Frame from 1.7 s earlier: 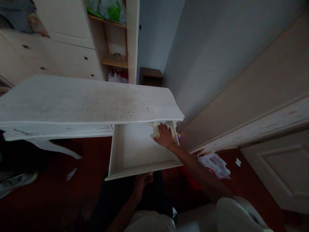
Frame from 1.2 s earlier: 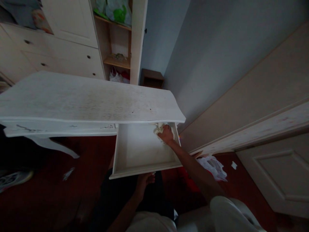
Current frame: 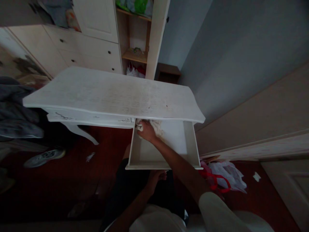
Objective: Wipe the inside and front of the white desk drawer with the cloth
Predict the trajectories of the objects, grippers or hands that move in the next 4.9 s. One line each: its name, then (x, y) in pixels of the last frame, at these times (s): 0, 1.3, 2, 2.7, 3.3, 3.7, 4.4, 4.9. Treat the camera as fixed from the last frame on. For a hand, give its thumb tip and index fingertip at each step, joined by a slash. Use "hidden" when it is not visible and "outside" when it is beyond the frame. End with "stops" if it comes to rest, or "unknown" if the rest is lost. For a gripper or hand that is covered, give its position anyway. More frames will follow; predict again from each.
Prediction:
cream cleaning cloth: (152, 127) (172, 151) (171, 148) (162, 125) (150, 129) (146, 137) (138, 153) (168, 156)
right hand: (138, 132)/(138, 124) (176, 157)/(169, 161) (176, 151)/(179, 137) (164, 124)/(167, 121) (146, 122)/(147, 120) unknown

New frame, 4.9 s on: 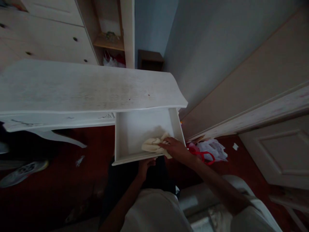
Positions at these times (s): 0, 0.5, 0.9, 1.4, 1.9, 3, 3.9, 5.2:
cream cleaning cloth: (156, 145) (164, 137) (161, 121) (157, 126) (160, 90) (150, 93) stops
white desk drawer: (148, 135) (148, 135) (148, 136) (147, 136) (150, 136) (151, 134) (153, 132) (148, 114)
left hand: (154, 158)/(153, 157) (154, 158)/(153, 158) (154, 158)/(153, 158) (154, 158)/(153, 159) (154, 158)/(154, 159) (153, 160)/(154, 159) (156, 153)/(158, 155) (146, 118)/(147, 119)
right hand: (167, 149)/(157, 144) (171, 137)/(166, 137) (164, 121)/(161, 122) (164, 121)/(160, 123) (173, 83)/(163, 82) unknown

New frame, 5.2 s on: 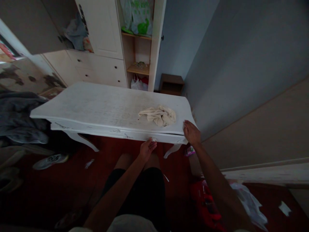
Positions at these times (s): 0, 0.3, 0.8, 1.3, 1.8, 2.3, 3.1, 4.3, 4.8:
cream cleaning cloth: (159, 115) (159, 115) (159, 115) (159, 115) (159, 115) (162, 118) (127, 138) (176, 144) (177, 148)
left hand: (152, 139)/(152, 141) (152, 135)/(153, 137) (153, 136)/(152, 136) (154, 137)/(154, 138) (151, 115)/(149, 109) (171, 123)/(168, 112) (126, 140)/(123, 139) (177, 137)/(176, 137) (183, 140)/(183, 142)

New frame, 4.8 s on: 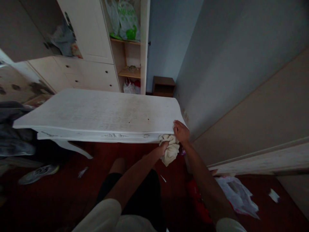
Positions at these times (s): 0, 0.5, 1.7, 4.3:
cream cleaning cloth: (169, 148) hidden (132, 114) (127, 115)
white desk drawer: (145, 137) (145, 137) (145, 137) (143, 152)
right hand: (175, 126)/(173, 122) (175, 126)/(172, 122) (176, 127)/(173, 122) (146, 168)/(143, 173)

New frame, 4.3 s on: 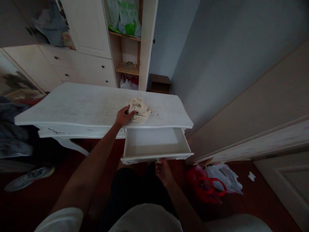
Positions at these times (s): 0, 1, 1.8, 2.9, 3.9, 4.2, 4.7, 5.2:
cream cleaning cloth: (139, 110) (139, 110) (140, 116) (143, 145) (148, 137) (152, 135) (172, 137) (174, 139)
white desk drawer: (156, 144) (155, 153) (155, 155) (157, 153) (157, 153) (156, 153) (153, 154) (153, 154)
left hand: (135, 112)/(132, 110) (127, 104)/(120, 97) (149, 121)/(149, 109) (150, 147)/(147, 139) (142, 127)/(133, 125) (151, 128)/(140, 128) (173, 133)/(166, 127) (179, 139)/(179, 128)
right hand: (159, 158)/(157, 163) (157, 175)/(153, 180) (153, 175)/(154, 182) (156, 175)/(152, 182) (157, 176)/(153, 182) (157, 177)/(153, 182) (156, 176)/(151, 183) (157, 177)/(152, 181)

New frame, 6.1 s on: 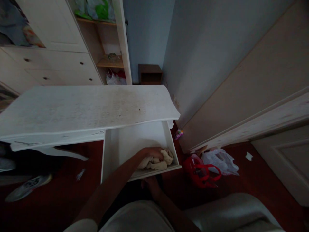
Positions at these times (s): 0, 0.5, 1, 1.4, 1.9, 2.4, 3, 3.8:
cream cleaning cloth: (158, 160) (141, 165) (132, 152) (126, 142) (128, 138) (139, 135) (151, 134) (149, 134)
left hand: (161, 161)/(165, 160) (144, 166)/(144, 164) unknown

